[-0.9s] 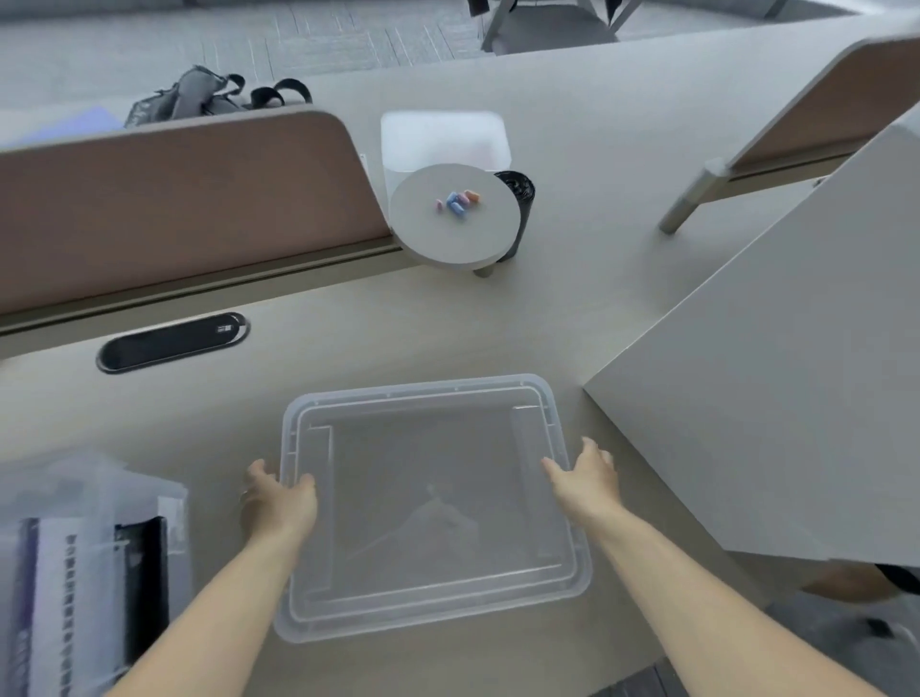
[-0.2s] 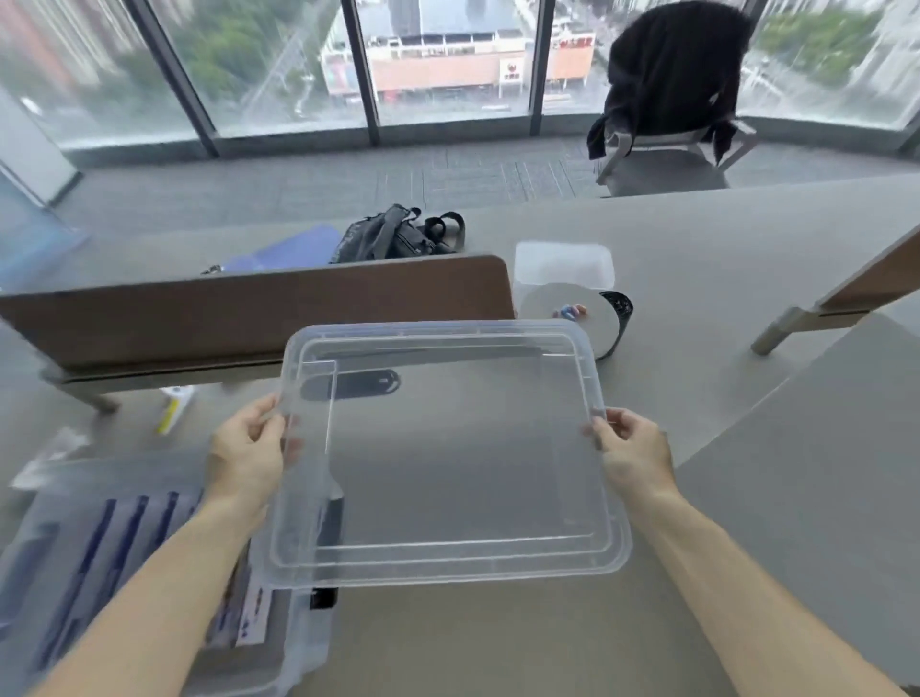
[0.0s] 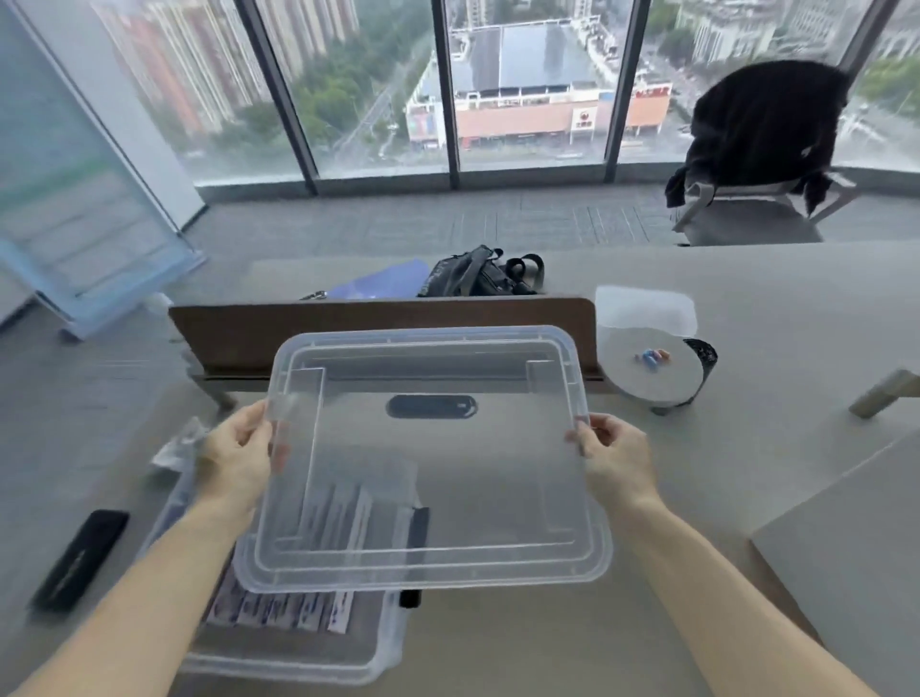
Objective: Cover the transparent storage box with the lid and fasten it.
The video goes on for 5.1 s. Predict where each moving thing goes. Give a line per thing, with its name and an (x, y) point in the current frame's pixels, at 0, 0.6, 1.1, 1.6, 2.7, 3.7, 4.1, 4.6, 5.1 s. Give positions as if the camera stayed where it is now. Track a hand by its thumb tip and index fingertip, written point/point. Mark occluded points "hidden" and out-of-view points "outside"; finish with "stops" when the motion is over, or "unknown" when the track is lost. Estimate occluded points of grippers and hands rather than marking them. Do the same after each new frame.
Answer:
transparent plastic lid: (427, 453) (257, 474) (195, 407) (179, 457) (265, 552) (262, 546) (280, 548) stops
left hand: (264, 425)/(273, 403) (74, 445)/(93, 429) outside/(4, 395) (21, 449)/(53, 431) (149, 514)/(150, 514) (190, 536)/(189, 486) (166, 500)/(144, 499) (157, 512)/(152, 531) (158, 518)/(161, 517)
right hand: (579, 419)/(569, 423) (396, 432)/(395, 445) (393, 414)/(365, 417) (319, 452)/(342, 419) (371, 549)/(383, 539) (281, 564)/(319, 505) (365, 528)/(434, 506) (366, 533)/(398, 536) (374, 538)/(410, 531)

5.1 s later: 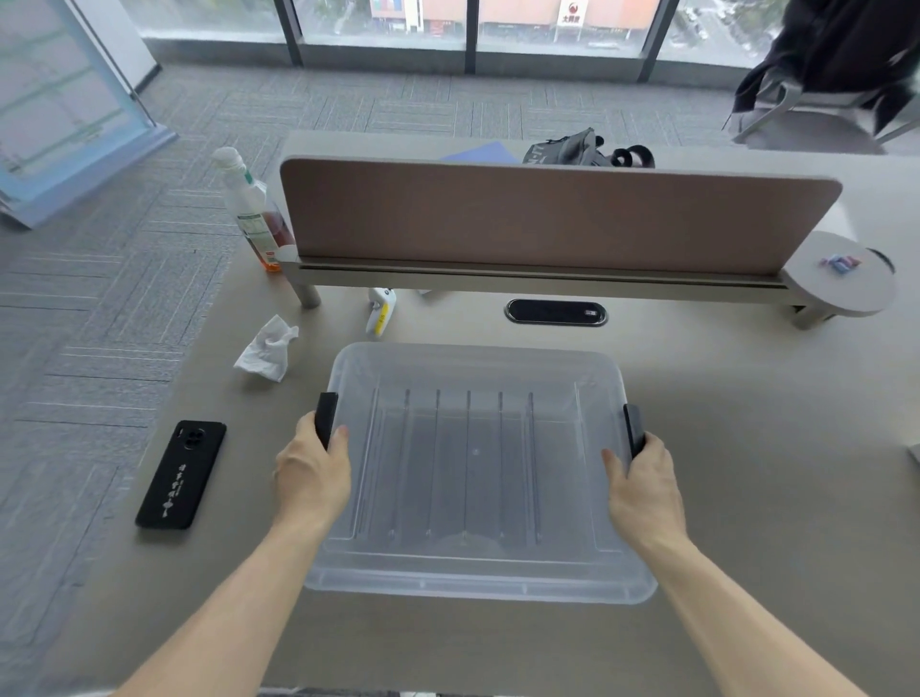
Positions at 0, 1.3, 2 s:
left hand: (336, 428)/(328, 427) (465, 435)/(446, 380) (370, 400)/(338, 355)
right hand: (610, 451)/(637, 444) (479, 438)/(493, 393) (599, 429)/(632, 374)

